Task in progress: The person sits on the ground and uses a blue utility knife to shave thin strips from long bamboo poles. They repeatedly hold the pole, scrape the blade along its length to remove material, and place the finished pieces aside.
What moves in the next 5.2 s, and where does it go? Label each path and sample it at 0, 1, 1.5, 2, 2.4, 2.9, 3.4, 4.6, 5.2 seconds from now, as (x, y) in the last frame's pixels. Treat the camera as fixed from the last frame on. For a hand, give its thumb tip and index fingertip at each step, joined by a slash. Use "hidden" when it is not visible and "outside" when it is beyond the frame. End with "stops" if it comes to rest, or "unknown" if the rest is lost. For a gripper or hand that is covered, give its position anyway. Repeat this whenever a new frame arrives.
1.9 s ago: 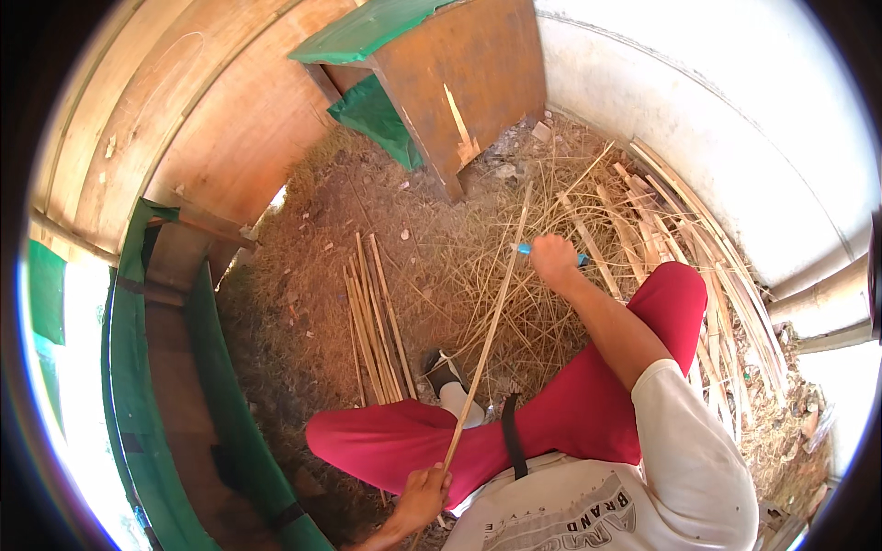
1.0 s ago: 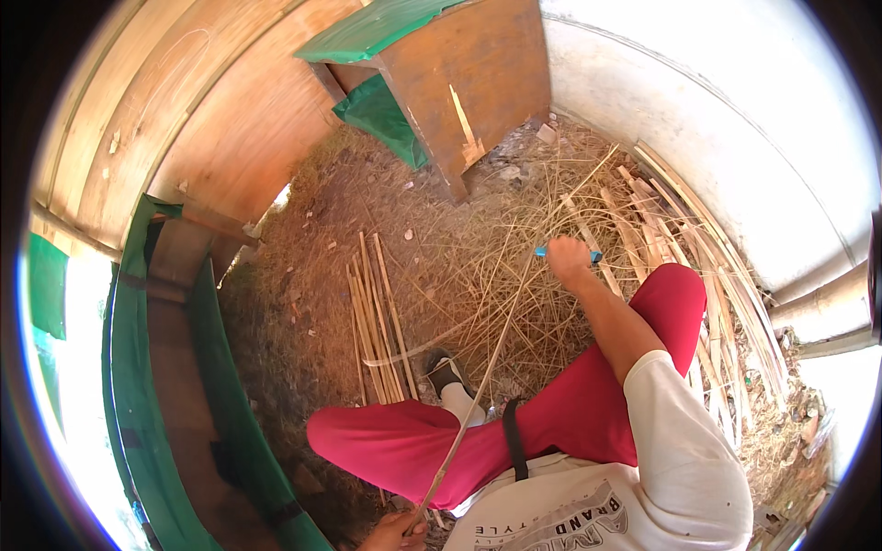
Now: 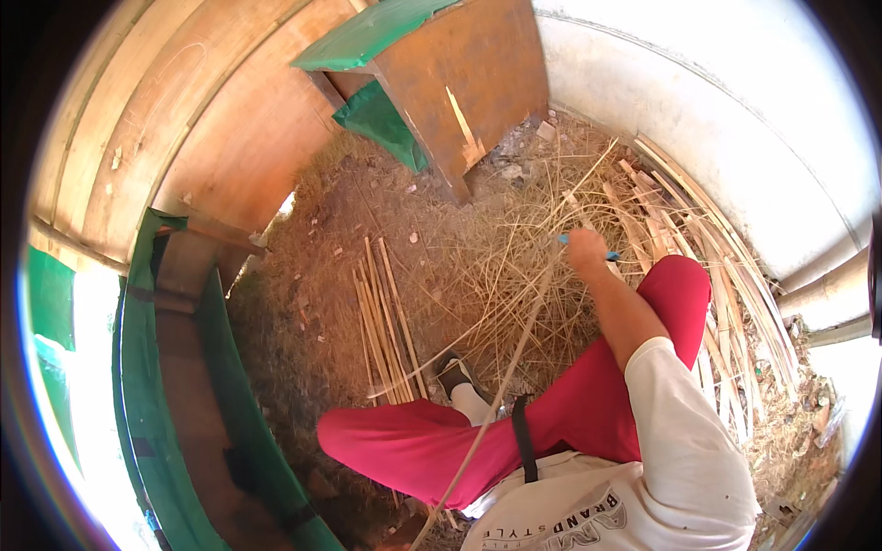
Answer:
long flat bamboo strip: (475, 444) (467, 327) (487, 318) (488, 309) (485, 320) (478, 325) (484, 319) (477, 409) (434, 412)
blue utility knife: (586, 247) (532, 277) (522, 294) (522, 297) (522, 300) (517, 291) (523, 288) (567, 241) (593, 250)
left hand: (416, 524)/(422, 538) (462, 419)/(459, 413) (488, 370)/(482, 372) (496, 360)/(485, 380) (495, 380)/(482, 391) (479, 395)/(470, 395) (480, 400)/(470, 400) (432, 523)/(424, 525) (410, 524)/(401, 526)
right hand: (577, 245)/(578, 246) (501, 273)/(524, 291) (515, 297)/(526, 298) (520, 301)/(526, 302) (519, 305)/(524, 307) (512, 292)/(518, 296) (519, 285)/(522, 288) (559, 239)/(563, 241) (581, 247)/(587, 247)

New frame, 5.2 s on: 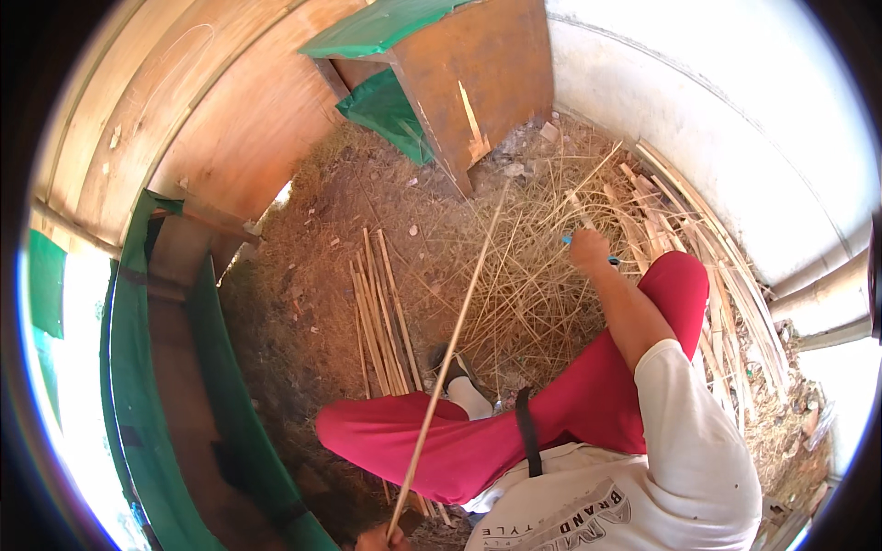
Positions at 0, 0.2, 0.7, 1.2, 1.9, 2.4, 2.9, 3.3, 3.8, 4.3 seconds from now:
long flat bamboo strip: (433, 406) (445, 377) (470, 346) (486, 291) (484, 332) (483, 375) (473, 424) (417, 384) (481, 324) (482, 283)
blue utility knife: (588, 249) (572, 239) (551, 243) (525, 296) (520, 284) (544, 257) (575, 251) (539, 260) (529, 271) (532, 231)
left hand: (410, 521)/(401, 524) (429, 508)/(415, 508) (464, 473)/(438, 478) (492, 376)/(478, 388) (485, 415)/(476, 419) (465, 475)/(451, 478) (424, 535)/(408, 539) (412, 530)/(390, 533) (482, 439)/(458, 441) (481, 393)/(467, 406)
right hand: (577, 246)/(582, 247) (562, 235)/(568, 237) (546, 251)/(552, 249) (522, 303)/(525, 302) (512, 286)/(518, 287) (535, 257)/(540, 261) (565, 246)/(569, 250) (535, 266)/(539, 271) (495, 261)/(502, 272) (504, 242)/(503, 242)

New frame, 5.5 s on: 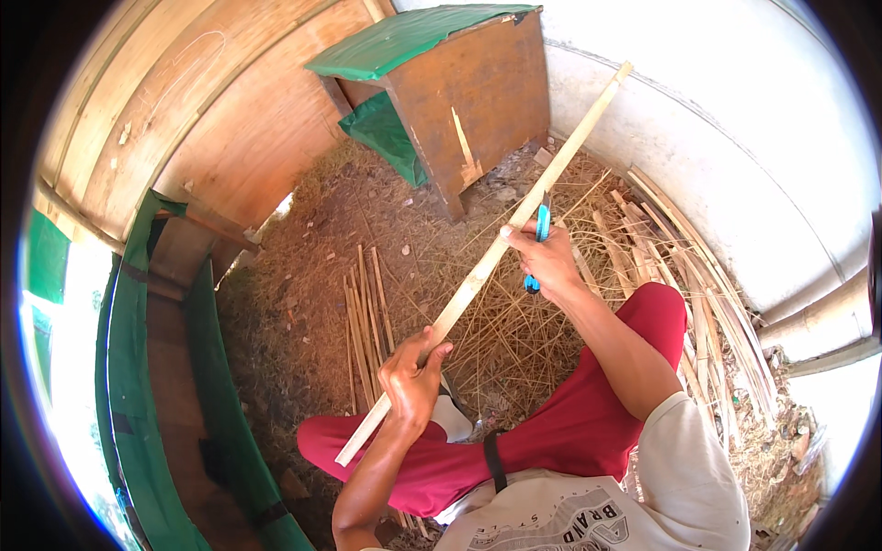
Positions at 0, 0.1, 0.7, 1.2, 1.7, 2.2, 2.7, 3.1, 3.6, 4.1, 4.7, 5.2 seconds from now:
long flat bamboo strip: (484, 269) (487, 263) (484, 262) (486, 256) (491, 246) (494, 243) (489, 270) (501, 282) (488, 317) (445, 339) (478, 326) (469, 373)
blue utility knife: (539, 242) (537, 245) (535, 235) (536, 234) (547, 225) (555, 217) (525, 292) (534, 308) (530, 289) (564, 261) (528, 298) (526, 292)
left hand: (446, 347)/(426, 332) (449, 346)/(429, 333) (446, 344)/(443, 347) (453, 344)/(436, 345) (436, 368)/(408, 333) (424, 357)/(401, 358) (487, 357)/(466, 369) (493, 354)/(483, 359) (475, 392)/(468, 389) (423, 435)/(417, 436) (448, 419)/(440, 419) (448, 453)/(440, 455)
right hand: (506, 230)/(510, 239) (502, 235)/(503, 237) (498, 233)/(497, 229) (501, 232)/(497, 225) (510, 218)/(511, 220) (520, 206)/(527, 214) (512, 295)/(524, 297) (528, 312)/(535, 316) (522, 287)/(527, 292) (558, 266)/(561, 265) (520, 302)/(525, 303) (521, 293)/(526, 298)

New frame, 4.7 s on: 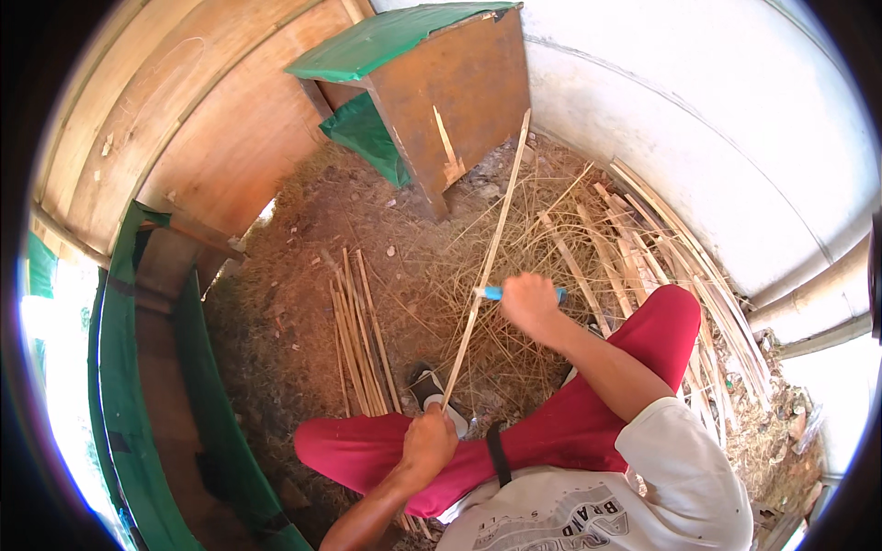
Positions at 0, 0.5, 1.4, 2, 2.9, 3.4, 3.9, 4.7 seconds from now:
long flat bamboo strip: (470, 324) (463, 370) (458, 421) (427, 436) (436, 305) (446, 276) (457, 281) (462, 278)
blue utility knife: (518, 293) (516, 288) (557, 261) (579, 258) (531, 249) (541, 243) (548, 245) (555, 240)
left hand: (445, 418)/(438, 419) (448, 452)/(440, 454) (385, 542)/(377, 542) outside (339, 415)/(332, 413) (324, 353)/(317, 356) (368, 347)/(360, 343) (390, 353)/(370, 336)
right hand: (510, 298)/(515, 298) (510, 289)/(515, 293) (546, 257)/(550, 258) (569, 256)/(574, 259) (504, 223)/(504, 248) (517, 213)/(523, 230) (525, 216)/(529, 230) (536, 214)/(536, 225)

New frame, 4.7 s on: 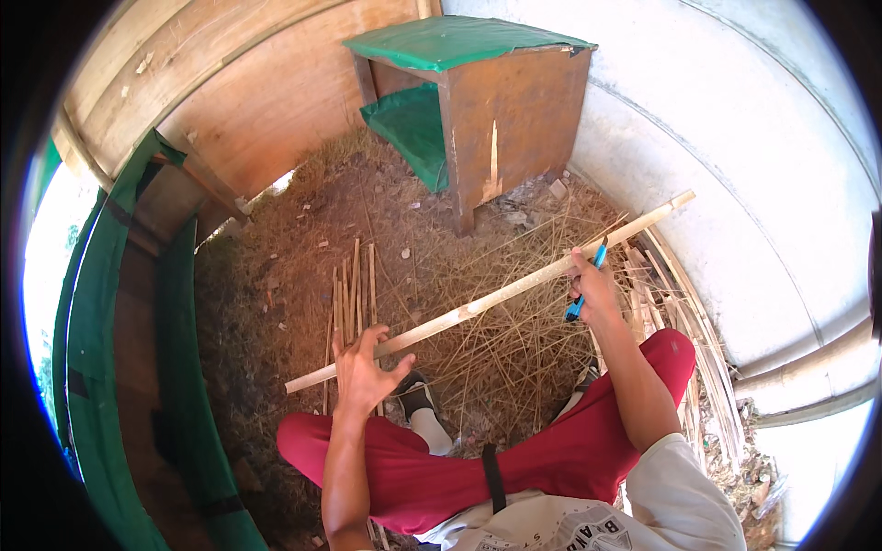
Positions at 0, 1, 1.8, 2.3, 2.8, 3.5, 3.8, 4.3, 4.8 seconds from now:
long flat bamboo strip: (496, 296) (485, 292) (479, 289) (488, 286) (496, 280) (471, 279) (474, 277) (269, 158) (411, 183)
blue utility knife: (588, 278) (586, 278) (572, 277) (579, 271) (586, 262) (576, 271) (564, 279) (575, 281) (572, 279)
left hand: (404, 358)/(388, 335) (391, 344)/(379, 328) (363, 342)/(361, 345) (387, 342)/(381, 323) (381, 352)/(375, 339) (532, 342)/(509, 312) (489, 275)/(486, 266) (346, 220)/(349, 216) (325, 230)/(319, 242)
right hand: (576, 250)/(572, 260) (577, 243)/(577, 260) (562, 249)/(552, 247) (571, 246)/(562, 239) (579, 236)/(565, 228) (571, 244)/(556, 235) (556, 253)/(539, 244) (551, 259)/(546, 263) (547, 258)/(542, 262)

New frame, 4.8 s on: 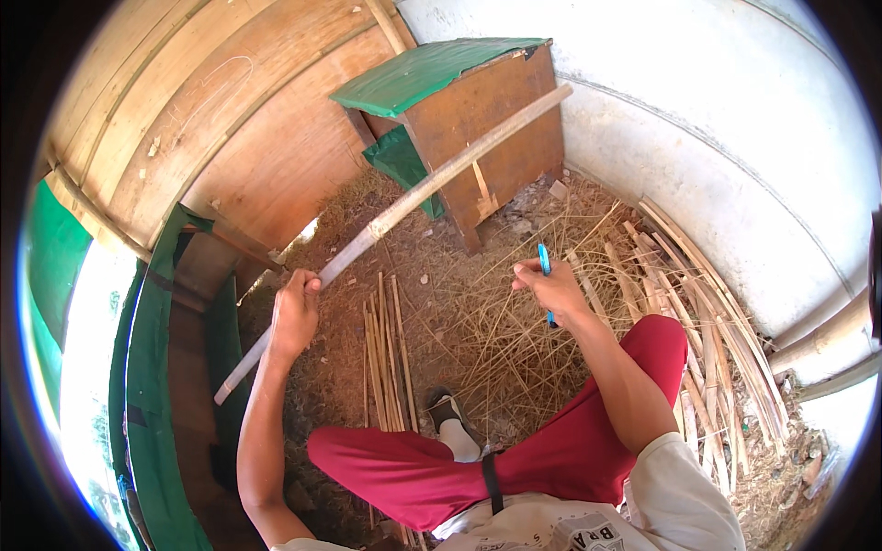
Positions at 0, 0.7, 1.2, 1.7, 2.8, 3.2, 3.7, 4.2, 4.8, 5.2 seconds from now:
long flat bamboo strip: (379, 227) (466, 328) (465, 343) (461, 359) (465, 389) (445, 388) (462, 377) (448, 382) (469, 380) (471, 408)
blue utility knife: (549, 282) (521, 294) (525, 290) (505, 324) (521, 321) (504, 335) (513, 329) (512, 324) (514, 332) (543, 305)
left hand: (315, 279)/(314, 288) (460, 340)/(464, 353) (472, 375)/(453, 386) (473, 380)/(457, 390) (476, 417)/(468, 417) (453, 429)/(436, 427) (458, 410)/(455, 412) (446, 427)/(438, 431) (474, 427)/(461, 430) (467, 450)/(458, 452)
right hand: (517, 267)/(518, 271) (499, 267)/(496, 284) (504, 289)/(506, 288) (510, 331)/(516, 332) (524, 323)/(528, 326) (508, 340)/(512, 346) (512, 334)/(516, 337) (517, 326)/(517, 330) (513, 335)/(517, 338) (536, 310)/(541, 313)

